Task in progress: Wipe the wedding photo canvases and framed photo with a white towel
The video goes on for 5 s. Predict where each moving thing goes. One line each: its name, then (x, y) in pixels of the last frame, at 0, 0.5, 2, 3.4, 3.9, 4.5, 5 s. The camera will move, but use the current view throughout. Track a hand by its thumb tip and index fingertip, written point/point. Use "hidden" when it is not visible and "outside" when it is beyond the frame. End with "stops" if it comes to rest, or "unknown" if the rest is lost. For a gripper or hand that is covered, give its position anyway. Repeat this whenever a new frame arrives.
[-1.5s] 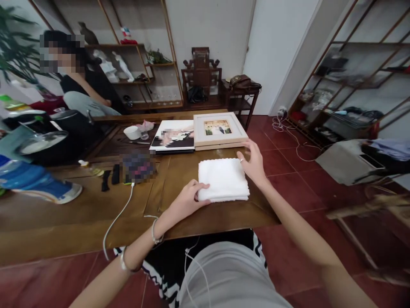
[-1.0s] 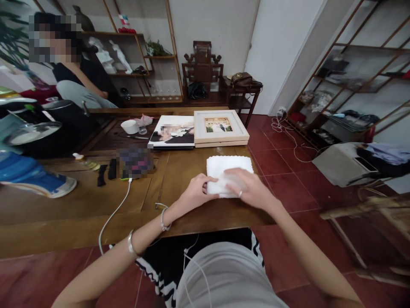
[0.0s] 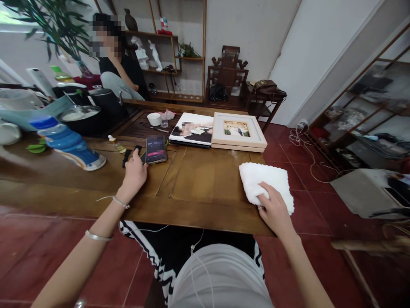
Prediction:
white folded towel: (266, 186) (266, 185) (258, 174) (251, 173) (241, 161) (243, 170) (242, 165)
white wedding photo canvas: (193, 129) (193, 129) (141, 144) (218, 176) stops
left hand: (148, 164)/(139, 148) (164, 162)/(139, 142) (120, 116)/(111, 119) (204, 171)/(205, 160) stops
right hand: (265, 204)/(254, 196) (264, 201)/(254, 195) (259, 192)/(250, 189) (249, 179)/(246, 172) (234, 172)/(231, 166) (238, 188)/(232, 183) (233, 177)/(232, 173)

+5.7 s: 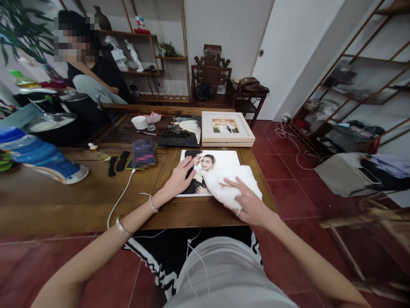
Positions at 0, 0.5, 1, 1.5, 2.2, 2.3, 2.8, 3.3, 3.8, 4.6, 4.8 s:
white folded towel: (233, 186) (228, 154) (232, 178) (232, 171) (227, 162) (227, 161) (228, 171) (230, 170) (231, 164) (233, 173) (233, 160)
right hand: (231, 206)/(229, 207) (222, 165)/(221, 162) (234, 198)/(227, 195) (222, 189)/(224, 184) (218, 172)/(215, 166) (219, 180)/(217, 176) (224, 188)/(220, 186) (223, 190)/(221, 187) (229, 177)/(225, 175) (233, 192)/(232, 193) (229, 172)/(226, 172)

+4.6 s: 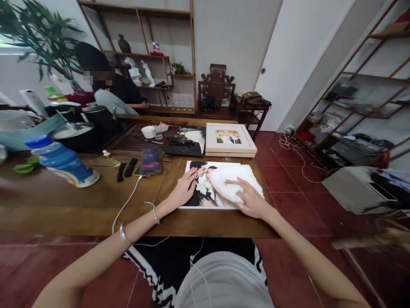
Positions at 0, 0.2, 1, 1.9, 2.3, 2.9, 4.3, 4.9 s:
white folded towel: (235, 183) (235, 169) (234, 167) (237, 168) (236, 192) (234, 166) (228, 195) (230, 178)
right hand: (235, 202)/(234, 202) (231, 182)/(228, 181) (229, 179)/(226, 177) (231, 178)/(230, 176) (233, 214)/(231, 213) (227, 176)/(225, 173) (226, 219)/(222, 215) (222, 195)/(220, 192)

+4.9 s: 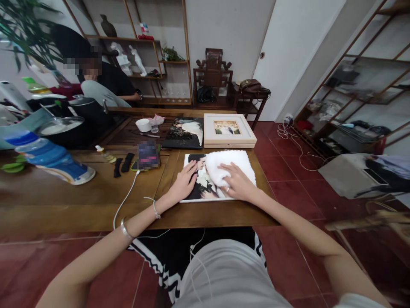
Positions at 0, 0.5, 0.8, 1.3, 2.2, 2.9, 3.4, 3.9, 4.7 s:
white folded towel: (230, 169) (227, 169) (230, 155) (227, 181) (225, 185) (236, 176) (231, 164) (230, 177) (236, 165)
right hand: (222, 187)/(221, 183) (222, 186)/(220, 182) (223, 168)/(220, 165) (223, 202)/(218, 199) (220, 209)/(217, 205) (230, 197)/(228, 196) (227, 178)/(226, 176) (225, 198)/(222, 195) (228, 179)/(227, 177)

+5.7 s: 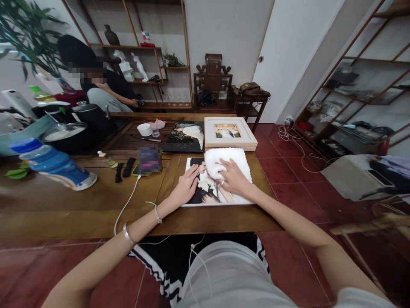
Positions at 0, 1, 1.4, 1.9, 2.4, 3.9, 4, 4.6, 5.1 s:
white folded towel: (227, 167) (225, 173) (225, 169) (224, 181) (228, 163) (224, 198) (225, 182) (227, 185) (225, 168)
right hand: (218, 180)/(216, 176) (213, 189)/(211, 183) (218, 182)/(214, 179) (219, 203)/(213, 198) (221, 176)/(217, 175) (225, 224)/(216, 220) (226, 208)/(219, 207) (218, 207)/(212, 203) (222, 182)/(215, 180)

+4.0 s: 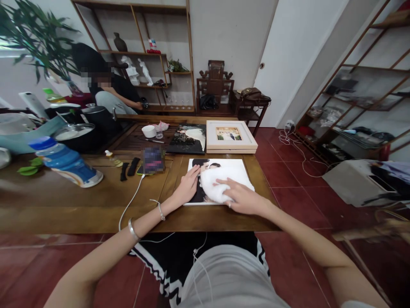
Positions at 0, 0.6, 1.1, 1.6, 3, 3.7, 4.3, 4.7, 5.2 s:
white folded towel: (226, 182) (228, 185) (226, 169) (225, 183) (225, 162) (226, 170) (225, 186) (226, 163) (224, 199)
right hand: (226, 207)/(219, 206) (218, 206)/(213, 202) (223, 182)/(216, 180) (217, 202)/(212, 198) (220, 176)/(214, 171) (219, 186)/(213, 182) (220, 206)/(216, 203) (221, 174)/(216, 171) (221, 221)/(216, 215)

